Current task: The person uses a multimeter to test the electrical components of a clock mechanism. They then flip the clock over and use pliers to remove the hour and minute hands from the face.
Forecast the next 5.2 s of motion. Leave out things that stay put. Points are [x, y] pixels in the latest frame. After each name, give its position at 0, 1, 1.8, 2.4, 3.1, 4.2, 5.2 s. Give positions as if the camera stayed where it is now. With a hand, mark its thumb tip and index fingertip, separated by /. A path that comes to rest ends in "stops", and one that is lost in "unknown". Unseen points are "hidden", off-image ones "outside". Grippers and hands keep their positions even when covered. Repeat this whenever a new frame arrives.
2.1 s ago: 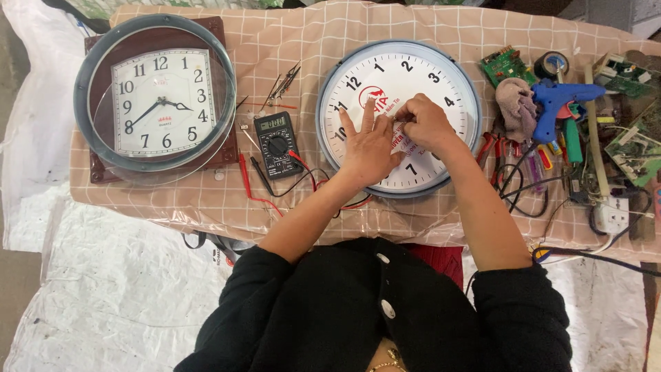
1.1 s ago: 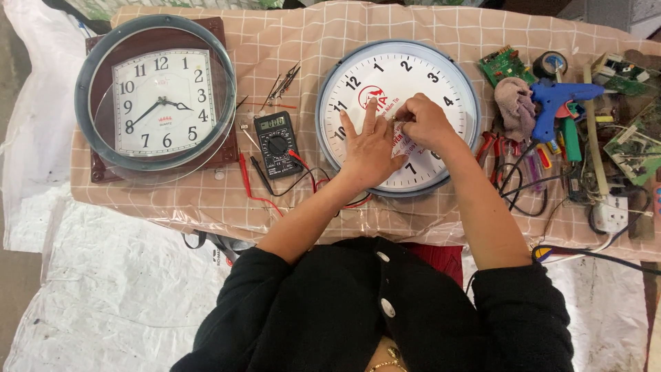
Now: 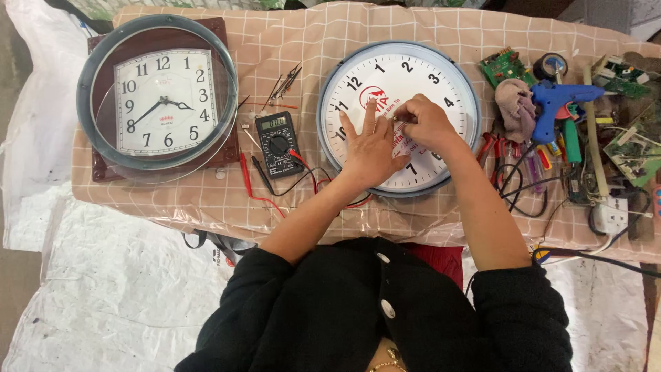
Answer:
black digital multimeter: [279, 145] [279, 145] [279, 145] [279, 145] [282, 144] [278, 159] [278, 163]
left hand: [407, 157]/[388, 120] [404, 161]/[386, 123] [402, 162]/[385, 124] [272, 108]/[259, 83] [299, 143]/[263, 110] [294, 159]/[260, 135] [296, 170]/[271, 143]
right hand: [406, 129]/[397, 118] [396, 121]/[396, 117] [393, 113]/[400, 118] [395, 118]/[404, 119] [395, 114]/[402, 120] [393, 112]/[401, 119] [400, 122]/[399, 120]

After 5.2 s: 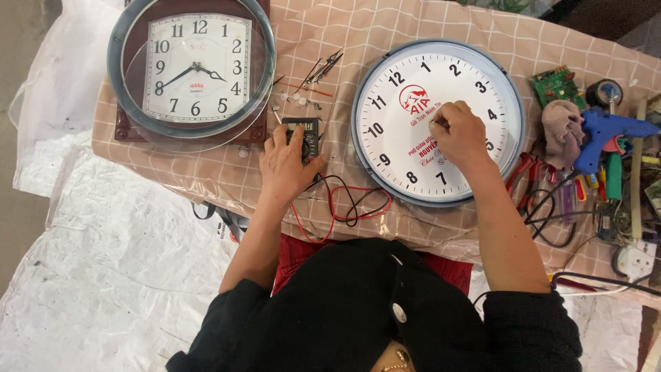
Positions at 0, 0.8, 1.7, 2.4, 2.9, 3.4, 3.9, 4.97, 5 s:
short black hour hand: [326, 68] [328, 63] [329, 62] [374, 100] [452, 126] [451, 122] stops
left hand: [321, 160]/[300, 128] [313, 75]/[315, 77] [318, 73]/[314, 74] [371, 104]/[374, 95] [434, 131]/[433, 127] [426, 117]/[433, 113] [420, 125]/[434, 113] [418, 128]/[429, 120] [419, 129]/[429, 120]
right hand: [437, 126]/[435, 123] [433, 131]/[438, 116] [435, 134]/[439, 113] [445, 121]/[448, 96] [465, 125]/[470, 114] [462, 127]/[462, 119] [462, 127]/[462, 120] [447, 133]/[444, 123] [447, 135]/[443, 123]

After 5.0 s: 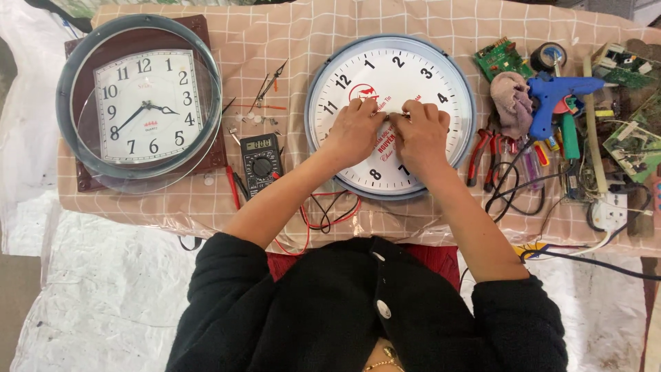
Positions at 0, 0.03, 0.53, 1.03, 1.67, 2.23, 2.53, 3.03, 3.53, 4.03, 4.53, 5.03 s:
left hand: [372, 128]/[381, 118] [372, 128]/[381, 118] [373, 130]/[382, 117] [372, 132]/[382, 116] [373, 131]/[380, 115] [372, 130]/[380, 114] [372, 133]/[378, 117] [371, 133]/[376, 119] [371, 136]/[374, 124] [371, 135]/[374, 124] [374, 129]/[384, 110] [383, 117]/[382, 116]
right hand: [399, 129]/[394, 119] [399, 130]/[393, 119] [394, 129]/[390, 122] [392, 129]/[389, 121] [393, 129]/[389, 121] [391, 130]/[388, 123] [394, 130]/[390, 122] [393, 130]/[389, 122] [393, 130]/[389, 122] [393, 131]/[389, 122] [405, 129]/[402, 118] [381, 183]/[385, 165]

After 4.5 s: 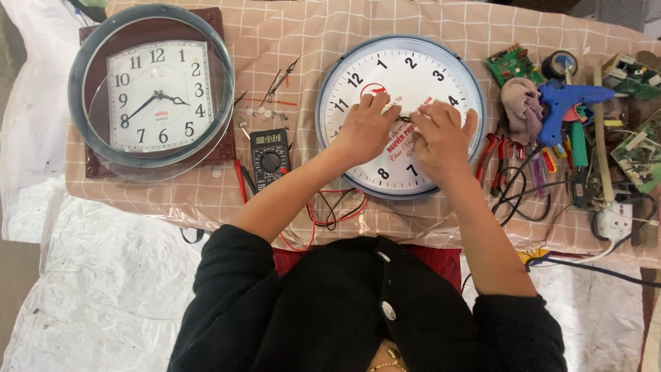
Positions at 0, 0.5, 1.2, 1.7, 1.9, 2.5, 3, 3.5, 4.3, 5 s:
left hand: [384, 129]/[395, 109] [394, 117]/[392, 116] [396, 115]/[395, 119] [396, 118]/[400, 114] [396, 117]/[397, 118] [396, 117]/[397, 119] [396, 116]/[397, 119] [397, 117]/[398, 118] [381, 107]/[390, 89] [272, 83]/[274, 81]
right hand: [416, 130]/[412, 119] [388, 182]/[393, 165] [385, 185]/[391, 168] stops

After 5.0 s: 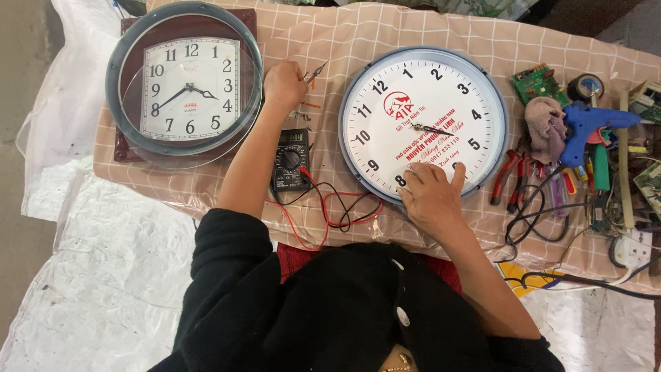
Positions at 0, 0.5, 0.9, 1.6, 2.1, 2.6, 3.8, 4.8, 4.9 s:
long black minute hand: [311, 77] [312, 77] [311, 77] [362, 111] [420, 151] [433, 161] [438, 143] [429, 141] [429, 141]
left hand: [297, 85]/[299, 83] [298, 80]/[300, 81] [299, 78]/[299, 82] [334, 98]/[335, 86] [392, 151]/[410, 129] [417, 137]/[434, 119] [423, 118]/[422, 125] [409, 129]/[416, 126] [410, 128]/[417, 125]
right hand: [402, 189]/[405, 175] [402, 189]/[406, 175] [402, 188]/[406, 175] [402, 187]/[407, 177] [439, 159]/[444, 146] [440, 171]/[437, 167] [439, 144]/[439, 140] [429, 146]/[431, 141] [430, 146]/[431, 141]

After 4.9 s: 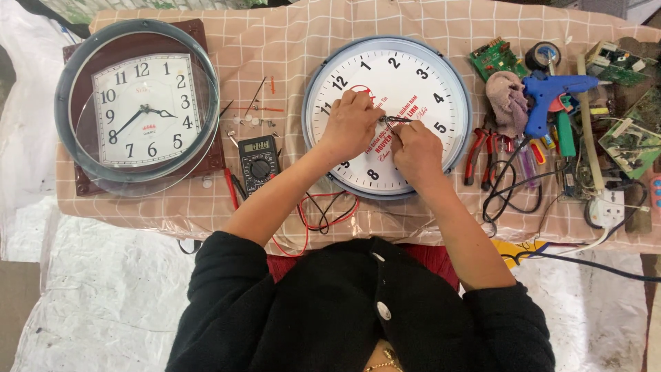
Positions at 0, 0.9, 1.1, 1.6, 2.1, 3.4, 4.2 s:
long black minute hand: [393, 131] [394, 136] [400, 142] [409, 139] [416, 139] [404, 153] [390, 143]
left hand: [372, 122]/[379, 117] [365, 138]/[382, 117] [363, 138]/[382, 117] [360, 140]/[378, 118] [383, 135]/[385, 127] [387, 150]/[386, 142] [380, 130]/[386, 128]
right hand: [395, 137]/[395, 131] [383, 171]/[381, 156] [360, 223]/[352, 209] [382, 216]/[390, 196] [380, 213]/[392, 193] [411, 159]/[413, 154] [393, 148]/[389, 139]

